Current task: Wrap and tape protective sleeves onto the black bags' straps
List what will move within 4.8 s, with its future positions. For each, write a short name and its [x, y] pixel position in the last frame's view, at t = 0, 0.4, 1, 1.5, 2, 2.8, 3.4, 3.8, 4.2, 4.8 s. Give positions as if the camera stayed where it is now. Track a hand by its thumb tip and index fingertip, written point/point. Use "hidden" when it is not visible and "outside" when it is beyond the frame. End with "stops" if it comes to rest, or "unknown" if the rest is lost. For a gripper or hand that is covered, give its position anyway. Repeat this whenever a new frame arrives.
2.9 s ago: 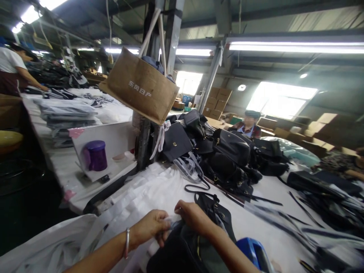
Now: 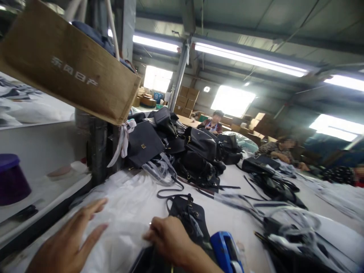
black backpack with gold zipper and straps: [182, 244] [182, 244] [178, 229] [167, 218] [168, 225] [166, 238] [176, 259] [174, 261] [175, 261] [175, 265]
translucent white strap sleeve: [122, 231] [138, 243] [133, 220] [127, 213] [117, 229] [123, 238] [118, 250] [121, 250] [125, 257] [118, 268]
left hand: [106, 229]/[103, 204] [142, 235]/[135, 241] [133, 216]/[129, 224] [125, 213]/[125, 217] [112, 230]/[117, 230] [118, 239]/[127, 232] [127, 240]/[126, 247] [126, 240]/[127, 244] [133, 247]/[134, 249] [138, 236]/[133, 244]
right hand: [146, 236]/[153, 240] [148, 223]/[155, 232] [180, 182]/[180, 182] [161, 191]/[155, 191] [159, 205]/[153, 208] [155, 222]/[155, 224] [149, 248]/[144, 233] [153, 235]/[150, 234] [155, 245]/[149, 240] [150, 242]/[152, 226]

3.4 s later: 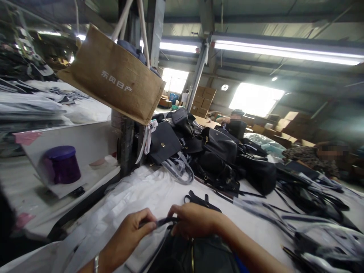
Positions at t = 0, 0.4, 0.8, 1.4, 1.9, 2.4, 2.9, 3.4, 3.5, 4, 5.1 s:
black backpack with gold zipper and straps: [196, 252] [195, 253] [195, 252] [194, 257] [191, 252] [192, 261] [197, 256] outside outside outside outside
translucent white strap sleeve: [149, 231] [151, 232] [155, 238] [147, 248] [152, 251] [156, 262] [160, 244] [176, 249] [181, 253] [197, 261] outside
left hand: [156, 225]/[155, 230] [155, 224]/[155, 228] [160, 232]/[161, 233] [163, 224]/[159, 231] [164, 230]/[163, 234] [169, 246]/[167, 242] [170, 229]/[167, 226] [187, 234]/[186, 228] [193, 236]/[191, 229] [206, 245]/[204, 239] [216, 249]/outside
right hand: [175, 234]/[169, 222] [179, 224]/[175, 223] [181, 232]/[174, 228] [173, 231]/[174, 218] [179, 224]/[175, 223] [182, 226]/[179, 227] [184, 235]/[182, 231] [196, 246]/[195, 239] [198, 249]/[197, 243] [204, 265]/[201, 240] outside

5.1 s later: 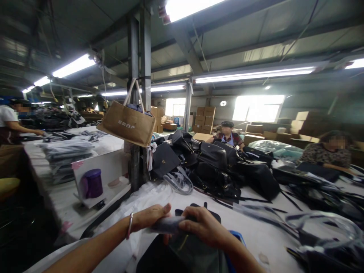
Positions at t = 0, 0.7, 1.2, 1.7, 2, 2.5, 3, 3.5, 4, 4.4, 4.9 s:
black backpack with gold zipper and straps: [188, 252] [190, 260] [187, 251] [184, 247] [176, 252] [172, 239] [173, 228] [170, 213] [181, 211] [180, 211] [180, 226]
translucent white strap sleeve: [167, 225] [156, 262] [146, 247] [145, 253] [127, 264] [130, 248] [138, 225] [138, 214] [154, 213] [154, 211] [149, 220]
right hand: [184, 227]/[184, 227] [183, 227]/[184, 226] [162, 234]/[161, 229] [157, 244]/[153, 223] [160, 252]/[155, 234] [158, 221]/[155, 218] [157, 212]/[154, 209] [163, 188]/[161, 188] [172, 195]/[168, 193] [167, 198]/[164, 193] [161, 208]/[160, 199]

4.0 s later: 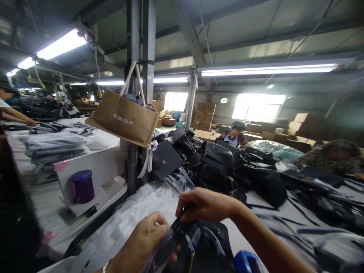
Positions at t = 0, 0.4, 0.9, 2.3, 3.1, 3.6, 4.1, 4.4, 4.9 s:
black backpack with gold zipper and straps: [199, 250] [199, 253] outside [198, 266] [199, 258] [199, 261] outside outside outside
translucent white strap sleeve: [161, 253] [161, 252] [153, 266] [152, 252] [159, 247] [158, 250] [158, 259] outside outside
left hand: [172, 221]/[168, 232] [173, 220]/[169, 230] [173, 221]/[173, 225] [167, 211]/[167, 221] [174, 210]/[173, 219] [172, 214]/[172, 223] [179, 213]/[178, 219] [177, 221]/[178, 226] [177, 225]/[179, 232]
right hand: [185, 225]/[178, 218] [179, 229]/[174, 219] [170, 243]/[168, 226] [188, 220]/[179, 210] [192, 219]/[186, 210] [181, 236]/[178, 221] [189, 217]/[192, 226] [190, 224]/[195, 239] [187, 233]/[200, 248]

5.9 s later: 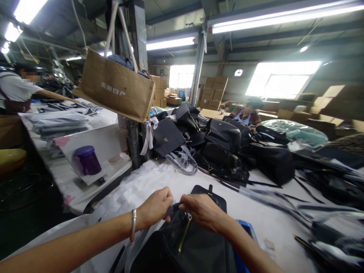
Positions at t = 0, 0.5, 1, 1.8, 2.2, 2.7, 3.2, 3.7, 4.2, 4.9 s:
black backpack with gold zipper and straps: [191, 243] [189, 234] [189, 235] [178, 242] [170, 246] [172, 254] [175, 250] [184, 241] [186, 234] [190, 231]
translucent white strap sleeve: [142, 239] [144, 230] [149, 228] [144, 225] [130, 235] outside [119, 259] [142, 245] [151, 232] [160, 230]
left hand: [172, 198]/[172, 202] [174, 191]/[173, 194] [179, 192]/[179, 195] [177, 188]/[175, 188] [135, 231]/[136, 237] unknown
right hand: [182, 206]/[187, 212] [188, 197]/[186, 194] [185, 197]/[184, 201] [178, 192]/[179, 195] [173, 194]/[175, 196] [170, 198]/[171, 202] [168, 203]/[168, 206] [169, 206]/[169, 209] [175, 208]/[174, 199] [181, 204]/[181, 202]

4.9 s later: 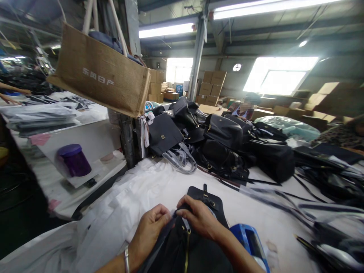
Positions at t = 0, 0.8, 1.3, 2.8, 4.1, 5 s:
black backpack with gold zipper and straps: [192, 244] [200, 250] [205, 248] [203, 246] [203, 246] [202, 249]
translucent white strap sleeve: [156, 244] [163, 248] [161, 234] [159, 231] [160, 237] [158, 239]
left hand: [173, 213]/[170, 219] [186, 214]/[180, 220] [179, 207]/[176, 213] [187, 201]/[185, 205] [193, 200]/[192, 205] [197, 199]/[196, 204]
right hand: [181, 212]/[180, 209] [187, 211]/[186, 213] [191, 213]/[190, 211] [198, 213]/[201, 221] [196, 209]/[198, 217] [205, 209]/[204, 210]

